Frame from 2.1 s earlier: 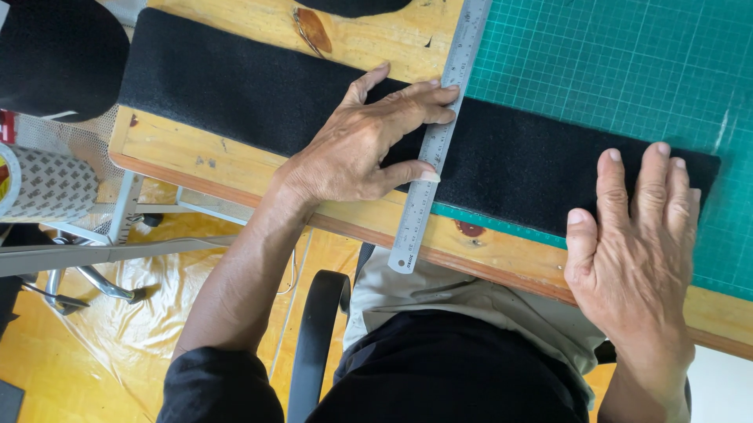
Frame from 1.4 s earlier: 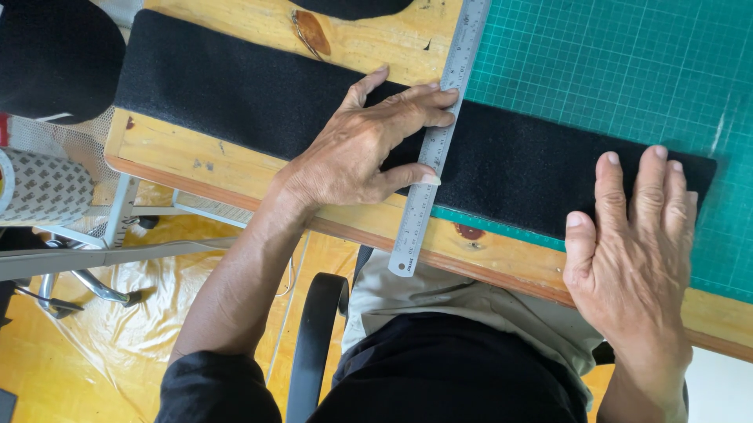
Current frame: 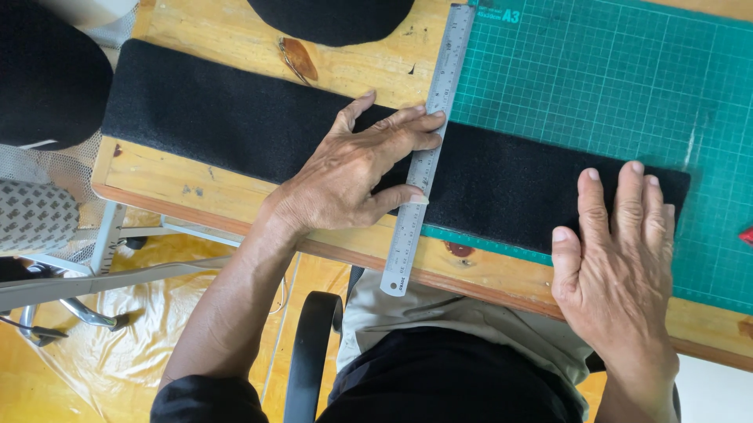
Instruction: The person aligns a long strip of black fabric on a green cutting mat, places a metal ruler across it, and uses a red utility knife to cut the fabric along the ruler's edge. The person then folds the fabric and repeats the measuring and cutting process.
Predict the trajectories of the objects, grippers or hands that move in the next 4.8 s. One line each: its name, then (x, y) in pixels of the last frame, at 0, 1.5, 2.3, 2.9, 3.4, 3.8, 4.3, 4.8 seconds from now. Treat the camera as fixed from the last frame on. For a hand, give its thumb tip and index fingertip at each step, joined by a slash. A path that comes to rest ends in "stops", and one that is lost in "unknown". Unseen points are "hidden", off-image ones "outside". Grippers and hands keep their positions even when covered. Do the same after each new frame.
left hand: (422, 197)/(438, 142) (412, 210)/(437, 143) (412, 209)/(436, 143) (414, 209)/(435, 146) (413, 211)/(429, 152) stops

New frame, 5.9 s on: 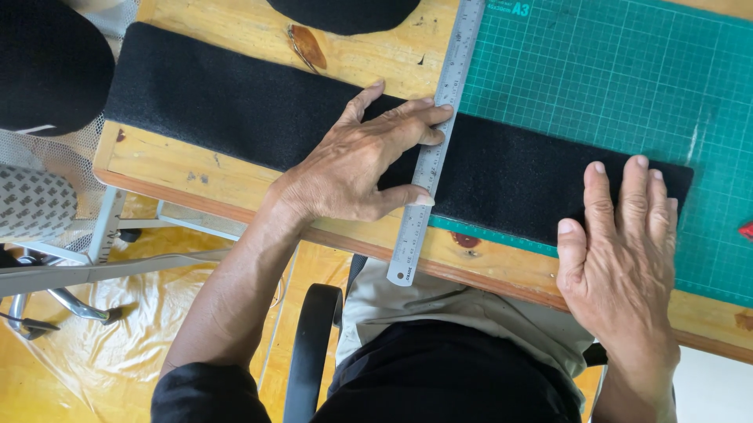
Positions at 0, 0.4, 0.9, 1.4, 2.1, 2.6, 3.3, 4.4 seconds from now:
right hand: (569, 225)/(596, 168) (569, 225)/(595, 169) (570, 224)/(595, 169) (568, 224)/(595, 168) (569, 224)/(595, 169) (569, 225)/(594, 169) (570, 225)/(597, 169) (610, 242)/(609, 194)

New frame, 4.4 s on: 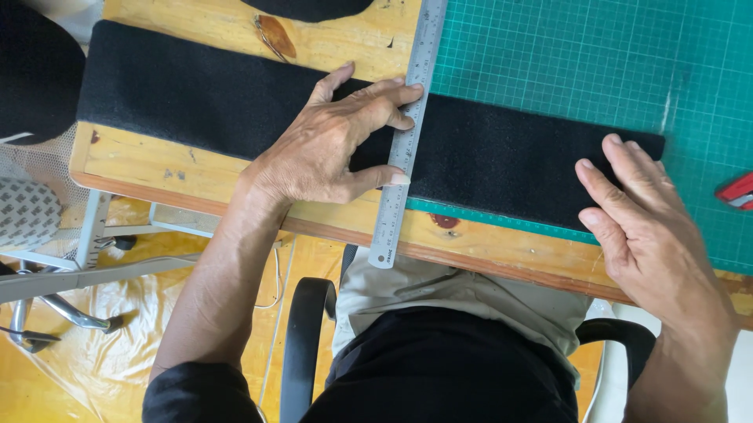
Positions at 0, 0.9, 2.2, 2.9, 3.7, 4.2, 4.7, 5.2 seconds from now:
right hand: (587, 213)/(583, 165) (585, 213)/(582, 165) (586, 213)/(581, 168) (582, 216)/(581, 167) (583, 216)/(581, 168) (583, 215)/(581, 168) (601, 212)/(588, 164) (622, 211)/(599, 171)

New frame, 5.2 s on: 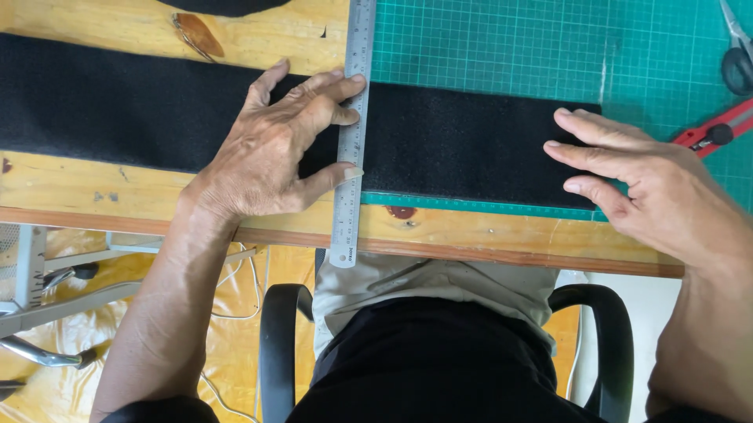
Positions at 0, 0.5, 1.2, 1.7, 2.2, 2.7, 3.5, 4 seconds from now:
left hand: (349, 172)/(349, 121) (349, 176)/(348, 128) (347, 174)/(348, 128) (343, 168)/(349, 124) (345, 168)/(352, 118) (343, 169)/(347, 132) (346, 186)/(351, 129) (348, 194)/(346, 146)

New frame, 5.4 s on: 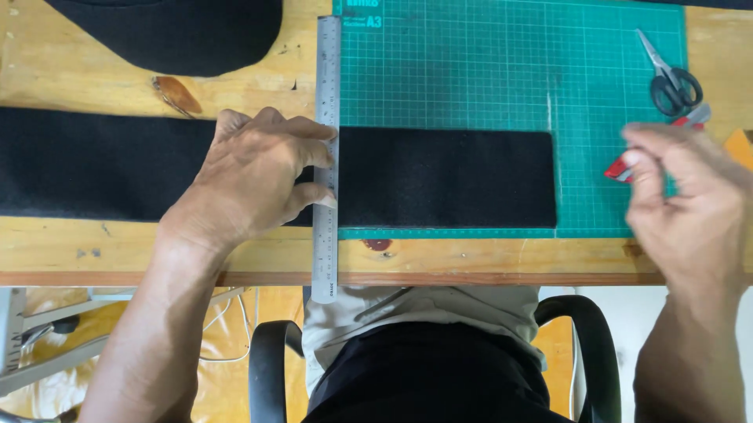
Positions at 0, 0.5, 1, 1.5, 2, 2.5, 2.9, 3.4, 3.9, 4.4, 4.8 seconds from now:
red utility knife: (659, 143) (670, 156) (605, 66) (359, 37) (350, 42) (347, 45) (347, 46) (345, 49) (346, 51) stops
left hand: (326, 203)/(326, 187) (330, 200)/(333, 182) (314, 180)/(324, 188) (312, 175)/(318, 176) (314, 172)/(317, 174) stops
right hand: (637, 151)/(625, 132) (662, 147)/(660, 139) (625, 64)/(598, 35) (340, 33)/outside (331, 34)/(336, 19) (326, 40)/outside (327, 46)/outside (326, 46)/(326, 22) (327, 58)/(331, 18) (330, 53)/(337, 15) (332, 51)/(340, 10)

